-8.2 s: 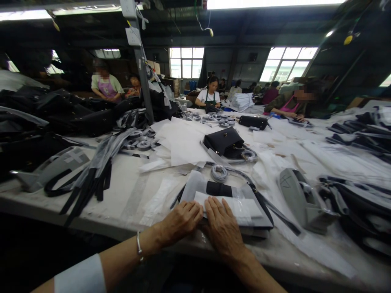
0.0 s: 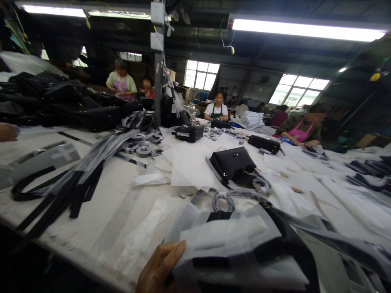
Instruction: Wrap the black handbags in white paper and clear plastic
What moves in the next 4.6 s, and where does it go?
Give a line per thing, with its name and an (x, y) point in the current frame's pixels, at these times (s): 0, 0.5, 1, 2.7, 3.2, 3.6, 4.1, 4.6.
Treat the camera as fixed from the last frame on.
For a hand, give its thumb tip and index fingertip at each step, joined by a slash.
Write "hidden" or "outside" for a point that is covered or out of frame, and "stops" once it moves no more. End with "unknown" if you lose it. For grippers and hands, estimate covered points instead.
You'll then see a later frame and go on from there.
black handbag wrapped in white paper: hidden (240, 266) (246, 274) hidden hidden hidden (245, 269) (242, 264)

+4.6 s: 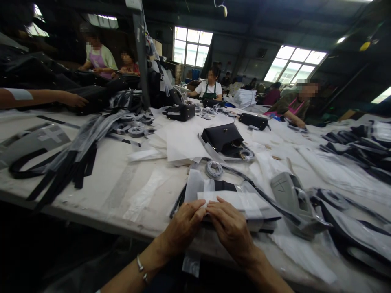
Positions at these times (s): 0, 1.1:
left hand: (198, 218)/(208, 208) (203, 221)/(213, 217)
right hand: (214, 212)/(206, 211) (203, 255)/(192, 254)

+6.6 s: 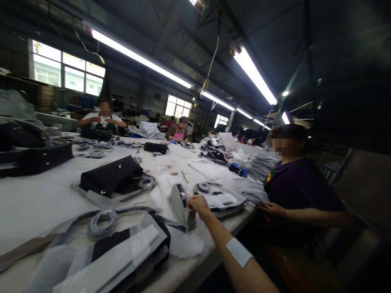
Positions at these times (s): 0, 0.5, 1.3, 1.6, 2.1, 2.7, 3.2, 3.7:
black handbag wrapped in white paper: hidden (106, 275) (97, 285) (103, 281) (92, 285) (112, 271) (111, 270) (107, 276)
strip of clear tape: (192, 217) (199, 230) outside outside outside hidden hidden hidden
right hand: (186, 197)/(188, 197) (194, 228)/(201, 237) outside outside outside/(61, 274) outside/(91, 282) (125, 281)/(125, 252) (119, 275)/(127, 246)

